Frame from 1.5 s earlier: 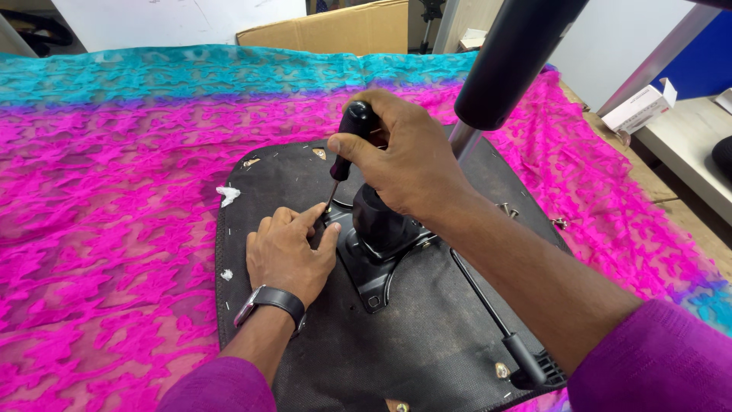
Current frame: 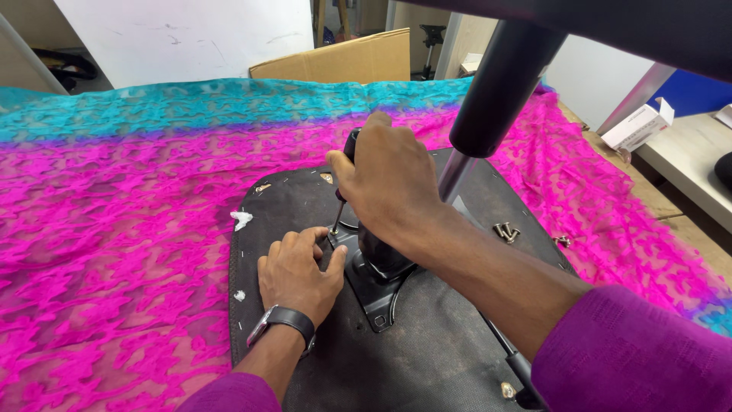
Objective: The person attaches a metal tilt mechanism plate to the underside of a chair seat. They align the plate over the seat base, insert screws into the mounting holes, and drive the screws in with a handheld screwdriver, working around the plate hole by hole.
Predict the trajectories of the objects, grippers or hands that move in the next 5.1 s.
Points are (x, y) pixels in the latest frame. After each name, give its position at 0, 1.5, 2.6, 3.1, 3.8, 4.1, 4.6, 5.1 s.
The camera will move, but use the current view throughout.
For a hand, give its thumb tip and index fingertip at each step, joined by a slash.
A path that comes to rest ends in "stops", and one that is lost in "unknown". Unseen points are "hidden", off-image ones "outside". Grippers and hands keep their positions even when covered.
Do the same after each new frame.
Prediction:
left hand: (343, 251)/(325, 235) (343, 253)/(327, 236) (343, 251)/(324, 235) (342, 253)/(324, 233) (343, 252)/(326, 236) (344, 253)/(327, 235) (343, 252)/(325, 236) (354, 191)/(344, 175)
right hand: (328, 156)/(372, 146) (323, 176)/(356, 151) (313, 170)/(348, 153) (319, 170)/(354, 154) (345, 184)/(365, 172) (333, 174)/(374, 180) (337, 170)/(362, 188) (339, 193)/(359, 157)

